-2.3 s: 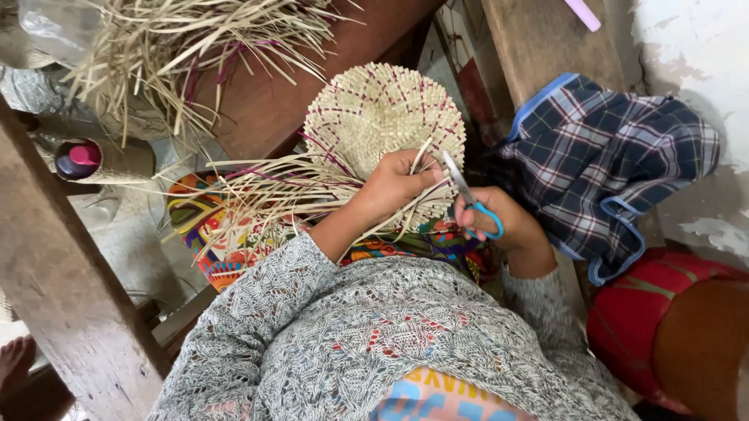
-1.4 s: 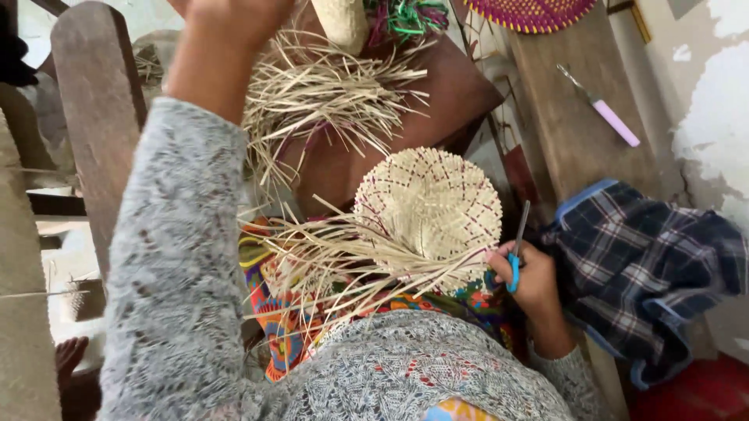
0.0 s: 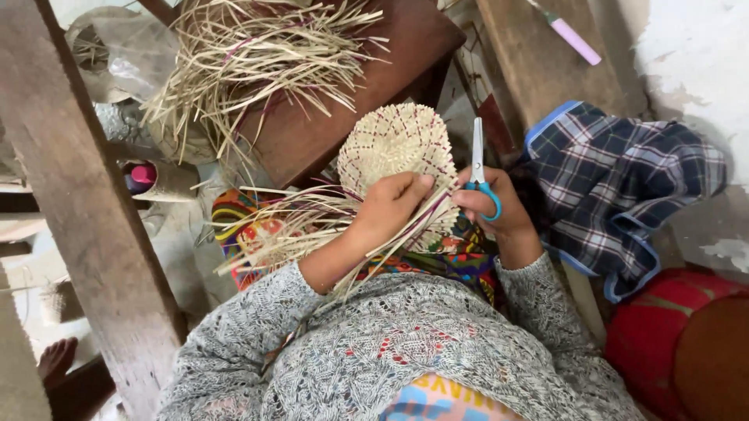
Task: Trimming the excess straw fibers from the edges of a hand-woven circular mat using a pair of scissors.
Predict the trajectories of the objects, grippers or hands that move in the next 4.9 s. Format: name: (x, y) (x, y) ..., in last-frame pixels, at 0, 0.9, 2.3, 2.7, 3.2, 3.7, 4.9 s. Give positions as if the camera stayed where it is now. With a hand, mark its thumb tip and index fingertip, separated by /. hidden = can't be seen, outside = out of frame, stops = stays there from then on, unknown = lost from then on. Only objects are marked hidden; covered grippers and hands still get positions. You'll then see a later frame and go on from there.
blue-handled scissors: (477, 178) (469, 222) (489, 206) (483, 190) (493, 210) (469, 220) (470, 209)
left hand: (430, 183)/(429, 194) (438, 190)/(439, 190) (431, 182)/(435, 185) (439, 194)/(438, 190) (439, 195)/(434, 179) (440, 196)/(431, 181) (443, 190)/(434, 183)
right hand: (449, 197)/(454, 186) (478, 251)/(465, 253) (461, 218)/(468, 213) (456, 200)/(462, 195) (461, 234)/(467, 220) (484, 244)/(463, 249) (486, 220)/(456, 232)

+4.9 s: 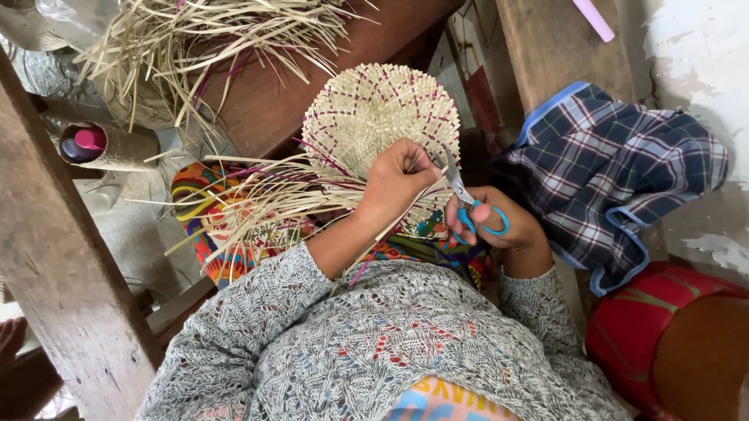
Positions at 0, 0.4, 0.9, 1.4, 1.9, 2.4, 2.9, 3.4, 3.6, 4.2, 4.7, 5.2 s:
blue-handled scissors: (463, 195) (462, 197) (485, 176) (483, 174) (485, 177) (463, 220) (461, 207) (467, 207) (487, 188) (484, 176) (467, 221) (465, 209)
left hand: (435, 173)/(425, 165) (435, 176)/(430, 165) (415, 170)/(431, 168) (435, 181)/(434, 175) (434, 179)/(435, 176) (432, 177)/(435, 177) (433, 181)/(436, 179) (433, 180)/(435, 181) (427, 175)/(431, 183) (443, 183)/(442, 178) stops
right hand: (481, 209)/(446, 219) (467, 217)/(451, 224) (452, 184)/(460, 179) (451, 183)/(462, 176) (453, 186)/(464, 180) (476, 254)/(458, 248) (466, 229)/(452, 228) (451, 232)/(457, 227) (452, 201)/(464, 189) (453, 185)/(460, 181) (465, 261)/(458, 251) (469, 237)/(460, 237)

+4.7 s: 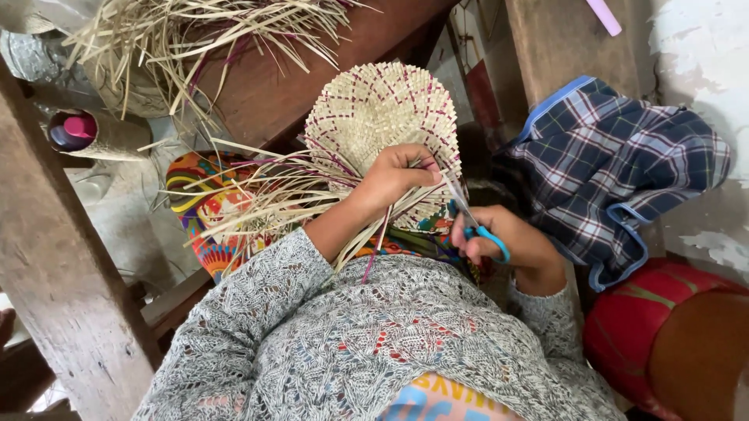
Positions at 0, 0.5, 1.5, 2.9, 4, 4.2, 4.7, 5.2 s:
blue-handled scissors: (468, 215) (466, 203) (479, 178) (469, 203) (479, 172) stops
left hand: (441, 177)/(443, 166) (444, 179)/(445, 169) (432, 170)/(431, 166) (438, 175)/(440, 171) (429, 170)/(424, 167) (434, 179)/(429, 173) (439, 183)/(437, 179) (435, 175)/(427, 177)
right hand: (465, 255)/(458, 246) (470, 231)/(459, 232) (449, 186)/(461, 178) (464, 230)/(461, 229) (450, 183)/(457, 176) (455, 175)/(461, 171) (452, 178)/(459, 172) (449, 181)/(456, 175)

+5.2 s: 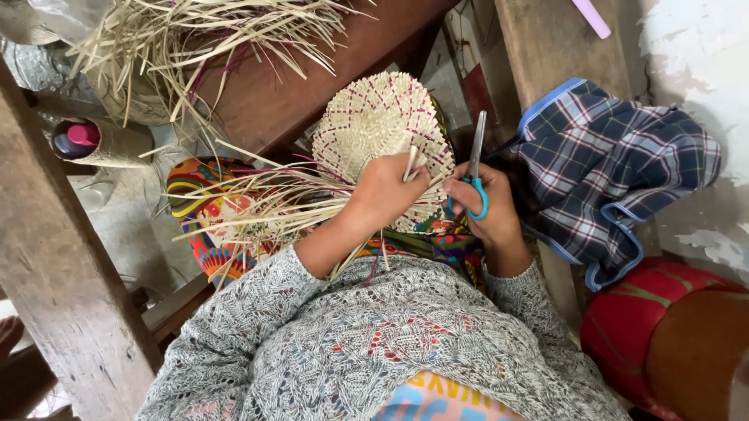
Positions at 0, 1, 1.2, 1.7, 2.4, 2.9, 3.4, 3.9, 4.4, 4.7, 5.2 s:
blue-handled scissors: (474, 173) (483, 181) (481, 183) (483, 187) (472, 221) (464, 207) (461, 196) (469, 180) (474, 175) (474, 177) (466, 222)
round woven straw mat: (383, 147) (398, 138) (396, 133) (391, 132) (380, 141) stops
left hand: (429, 179)/(421, 182) (441, 199)/(425, 190) (432, 190)/(430, 189) (444, 188)/(442, 183) (436, 175)/(438, 168) (438, 176)/(439, 169) (438, 178)/(440, 172) (425, 169)/(423, 165) (430, 185)/(430, 174) (435, 177)/(435, 170) (436, 181)/(439, 174)
right hand: (443, 185)/(450, 179) (448, 194)/(457, 181) (445, 189)/(458, 178) (450, 192)/(460, 185) (482, 254)/(456, 245) (466, 234)/(450, 227) (456, 222)/(452, 217) (442, 189)/(452, 182) (443, 187)/(451, 181) (443, 187)/(452, 182) (465, 256)/(457, 249)

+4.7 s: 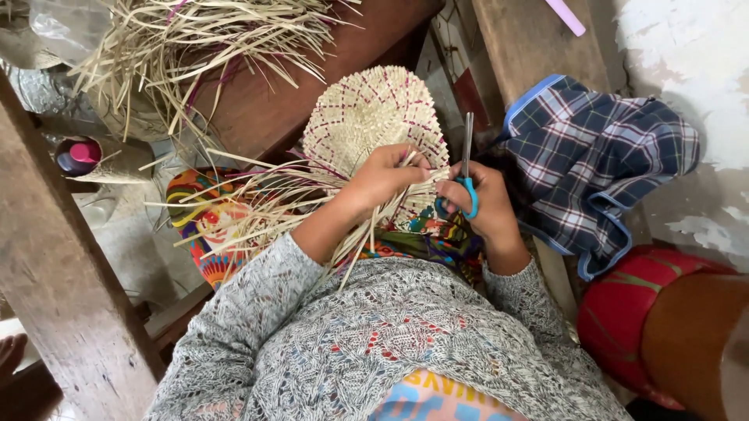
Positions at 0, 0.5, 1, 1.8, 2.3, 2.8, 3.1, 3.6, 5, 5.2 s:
blue-handled scissors: (466, 174) (460, 218) (454, 199) (462, 178) (471, 174) (469, 202) (463, 208) (458, 202) (472, 174) (472, 178)
bunch of trimmed straw strands: (373, 219) (374, 220) (374, 221) (373, 222) (377, 225) (376, 219) (376, 220) (378, 227) (380, 233) (378, 222)
left hand: (426, 174)/(427, 168) (428, 179)/(431, 171) (427, 180)/(430, 173) (412, 167)/(414, 167) (428, 175)/(429, 170) (433, 168)/(430, 165) (431, 175)/(428, 171) (434, 188)/(434, 184) (431, 189)/(426, 184) (430, 179)/(427, 174)
right hand: (436, 185)/(445, 180) (460, 251)/(452, 245) (453, 224)/(446, 222) (433, 184)/(444, 180) (441, 182)/(448, 181) (449, 233)/(448, 216) (468, 241)/(457, 237) (465, 231)/(455, 228) (443, 186)/(448, 180) (443, 188)/(448, 182)

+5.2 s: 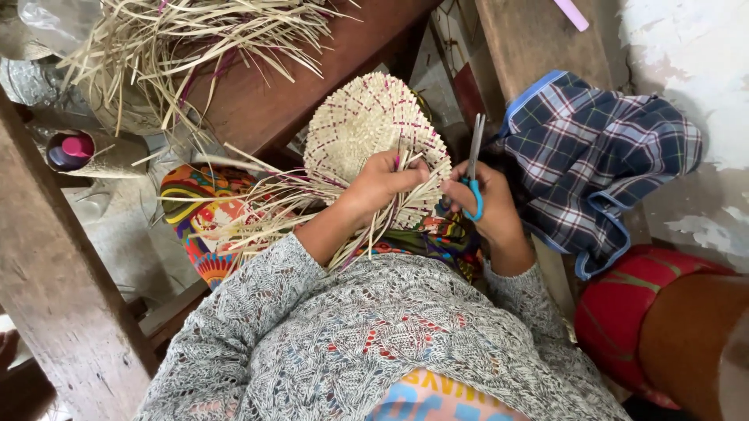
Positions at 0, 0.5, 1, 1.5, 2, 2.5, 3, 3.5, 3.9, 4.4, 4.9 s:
blue-handled scissors: (472, 175) (459, 216) (453, 197) (453, 202) (467, 169) (478, 172) (473, 200) (457, 197) (453, 193) (474, 179) (473, 172)
bunch of trimmed straw strands: (376, 220) (375, 221) (375, 221) (374, 222) (376, 235) (382, 234) (377, 216) (376, 218) (375, 219) (376, 223) (376, 237)
left hand: (429, 177)/(426, 172) (430, 176)/(426, 168) (428, 180)/(426, 171) (422, 173)/(420, 163) (422, 181)/(418, 175) (439, 188)/(421, 185) (433, 174)/(429, 166) (430, 181)/(427, 172) (431, 181)/(429, 172) (432, 179)/(428, 165) (425, 177)/(413, 184)
right hand: (442, 185)/(447, 179) (465, 245)/(451, 244) (463, 227)/(449, 223) (427, 226)/(437, 220) (440, 178)/(446, 175) (449, 187)/(450, 180) (452, 229)/(451, 212) (469, 226)/(448, 224) (468, 215)/(446, 216) (441, 186)/(452, 180) (442, 181)/(449, 178)

